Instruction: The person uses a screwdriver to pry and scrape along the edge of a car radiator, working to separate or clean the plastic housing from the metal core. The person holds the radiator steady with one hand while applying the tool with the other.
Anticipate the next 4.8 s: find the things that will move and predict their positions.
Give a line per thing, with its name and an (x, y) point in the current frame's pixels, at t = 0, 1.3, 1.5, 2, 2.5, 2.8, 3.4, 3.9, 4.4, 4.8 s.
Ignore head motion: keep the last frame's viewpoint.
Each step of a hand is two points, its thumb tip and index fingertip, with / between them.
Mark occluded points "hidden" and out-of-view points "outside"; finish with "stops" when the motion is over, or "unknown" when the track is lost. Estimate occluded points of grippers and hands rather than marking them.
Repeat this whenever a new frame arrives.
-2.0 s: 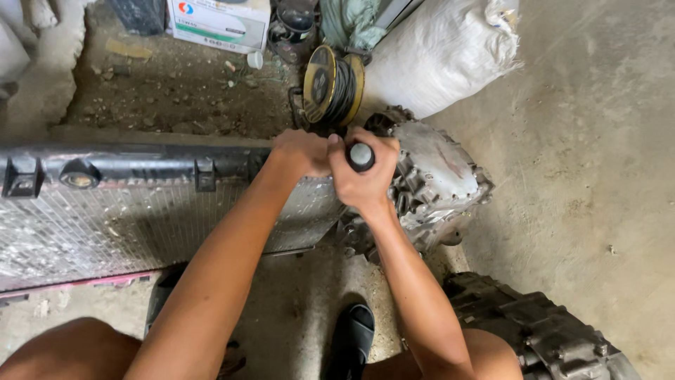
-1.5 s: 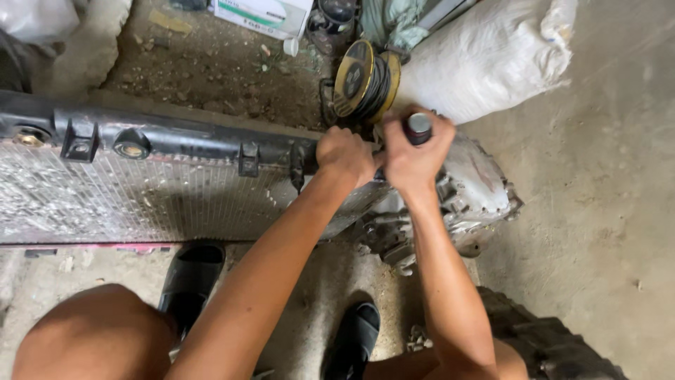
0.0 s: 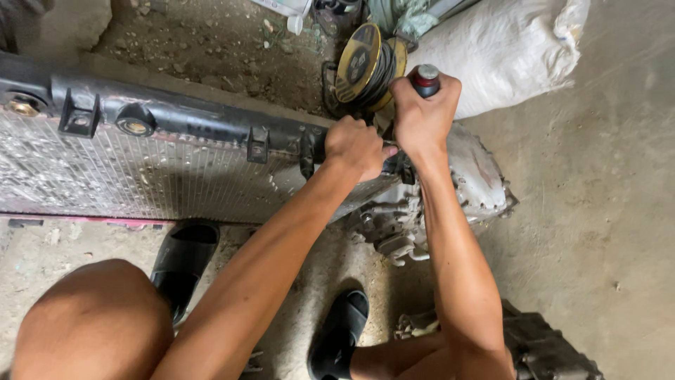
black and red screwdriver: (422, 91) (404, 102) (400, 108) (398, 87) (395, 80) (396, 78) (406, 82) (504, 160) (496, 158) (487, 165)
car radiator with black plastic tank: (174, 164) (173, 164) (175, 167) (176, 166) (176, 165) (175, 166) (174, 164) (175, 171) (190, 180) (195, 181)
left hand: (395, 153)/(364, 157) (380, 153)/(366, 154) (369, 156)/(366, 156) (392, 155)/(367, 157) (395, 156)/(367, 158) (395, 156)/(365, 158) (395, 155)/(364, 157) (386, 151)/(353, 148) (374, 155)/(333, 161) (377, 160)/(333, 165)
right hand: (401, 79)/(408, 102) (380, 91)/(396, 113) (375, 95)/(387, 118) (378, 83)/(387, 104) (373, 77)/(385, 98) (375, 75)/(385, 96) (380, 74)/(392, 96) (554, 120)/(540, 135) (508, 129)/(496, 146) (488, 135)/(477, 155)

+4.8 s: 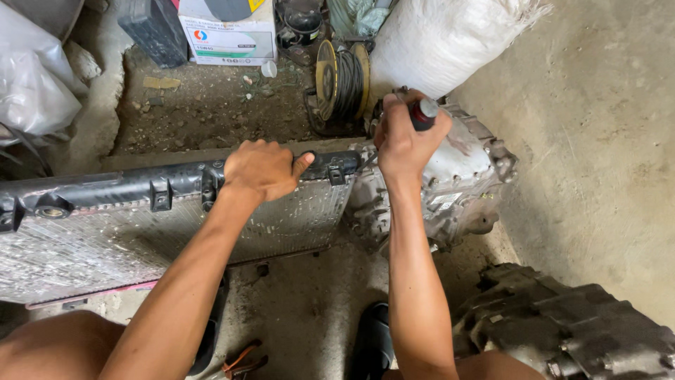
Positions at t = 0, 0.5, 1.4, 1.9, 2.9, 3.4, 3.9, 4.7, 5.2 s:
black and red screwdriver: (406, 127) (384, 102) (412, 158) (416, 144) (391, 102) (394, 105) (396, 110) (402, 112) (403, 138)
car radiator with black plastic tank: (127, 228) (127, 233) (128, 231) (133, 221) (131, 240) stops
left hand: (313, 159)/(280, 177) (324, 175)/(285, 188) (340, 160)/(305, 188) (322, 154)/(308, 170) (324, 167)/(312, 183) (323, 165)/(311, 183) (323, 166)/(309, 181) (323, 169)/(308, 183) (323, 163)/(310, 179)
right hand: (392, 94)/(390, 119) (376, 59)/(376, 81) (409, 130)/(404, 156) (415, 119)/(421, 130) (382, 70)/(382, 91) (389, 69)/(387, 93) (385, 77)/(386, 101) (392, 78)/(394, 99) (396, 101)/(398, 122)

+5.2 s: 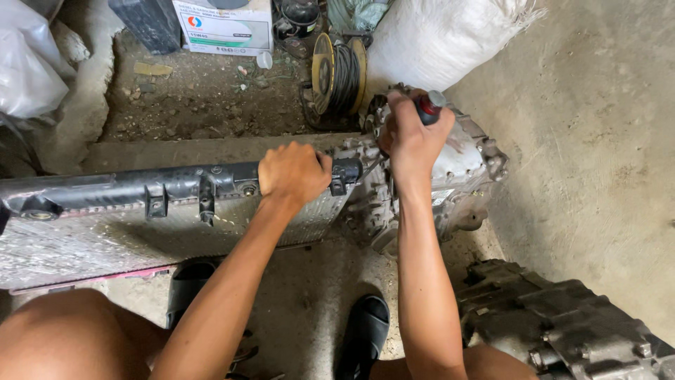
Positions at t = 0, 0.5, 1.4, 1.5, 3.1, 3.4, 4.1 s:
black and red screwdriver: (403, 132) (429, 140) (459, 140) (460, 142) (384, 148) hidden hidden
car radiator with black plastic tank: (127, 227) (126, 228) (179, 222) (177, 221) (160, 218) stops
left hand: (321, 155)/(306, 169) (320, 159)/(303, 172) (298, 158)/(271, 169) (294, 160)/(269, 170) (317, 147)/(295, 159) (317, 142)/(295, 149) (316, 145)/(293, 162)
right hand: (398, 95)/(399, 116) (459, 90)/(452, 113) (514, 99)/(493, 127) (510, 99)/(492, 126) (411, 93)/(408, 109) unknown

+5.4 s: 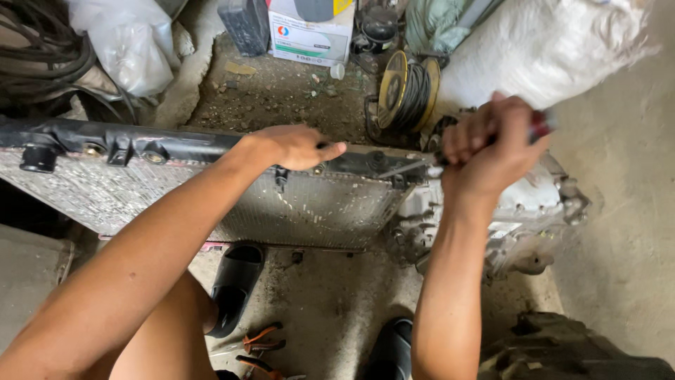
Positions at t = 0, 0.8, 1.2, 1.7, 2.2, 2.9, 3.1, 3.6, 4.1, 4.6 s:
black and red screwdriver: (456, 154) (414, 138) (395, 129) (408, 154) (391, 102) (404, 154) (396, 138) (423, 137) (406, 147) (393, 118)
car radiator with black plastic tank: (216, 182) (189, 184) (181, 188) (183, 185) (185, 190) stops
left hand: (348, 146)/(323, 149) (353, 165)/(315, 169) (353, 160)/(314, 167) (351, 154)/(309, 176) (353, 175)/(316, 158) (354, 176)/(322, 162) (355, 179)/(322, 163) (357, 177)/(324, 157) (356, 177)/(322, 160) (357, 177)/(320, 163)
right hand: (505, 101)/(495, 136) (433, 84)/(431, 106) (401, 65)/(406, 77) (440, 107)/(435, 137) (396, 43)/(391, 60) (421, 110)/(417, 128) (402, 82)/(401, 97) (449, 80)/(445, 98) (425, 94)/(428, 118) (394, 56)/(392, 73)

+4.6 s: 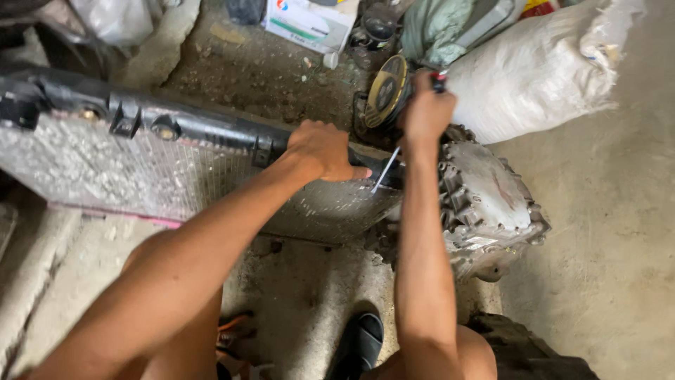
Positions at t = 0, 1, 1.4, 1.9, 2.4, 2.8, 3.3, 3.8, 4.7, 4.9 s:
black and red screwdriver: (411, 129) (433, 146) (441, 128) (448, 148) (437, 136) (444, 131) (438, 135) (485, 128) (469, 129) (432, 129)
left hand: (369, 179)/(330, 158) (369, 180)/(330, 161) (371, 177)/(335, 153) (368, 177)/(340, 156) (360, 185)/(334, 158) (360, 184)/(334, 160) (361, 187)/(336, 158) (366, 196)/(392, 181) (356, 147)/(341, 140) (357, 147)/(321, 166)
right hand: (424, 71)/(419, 87) (458, 94)/(450, 108) (467, 70)/(465, 86) (474, 95)/(463, 105) (457, 78)/(450, 97) (463, 73)/(455, 94) (463, 71)/(458, 90) (518, 67)/(516, 94) (510, 62)/(501, 88) (457, 64)/(453, 85)

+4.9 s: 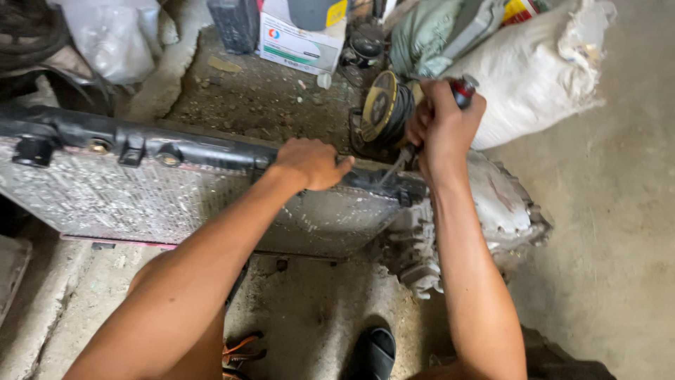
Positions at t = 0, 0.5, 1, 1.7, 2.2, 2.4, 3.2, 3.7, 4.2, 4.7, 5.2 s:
black and red screwdriver: (418, 139) (415, 151) (425, 174) (418, 143) (429, 155) (425, 159) (429, 160) (420, 126) (425, 174) (422, 150) (413, 129)
left hand: (351, 162)/(319, 181) (367, 164)/(348, 169) (377, 182)/(342, 175) (378, 167)/(341, 180) (385, 197)/(342, 178) (383, 198)/(347, 173) (387, 197)/(336, 187) (388, 191)/(351, 179) (382, 202)/(343, 183) (383, 198)/(349, 180) (384, 195)/(350, 184)
right hand: (435, 78)/(433, 97) (430, 110)/(425, 124) (444, 133)/(442, 156) (437, 89)/(434, 108) (452, 113)/(444, 129) (485, 119)/(443, 144) (486, 136)/(445, 151) (469, 78)/(435, 104) (482, 159)/(436, 175) (479, 111)/(439, 134) (458, 68)/(431, 98)

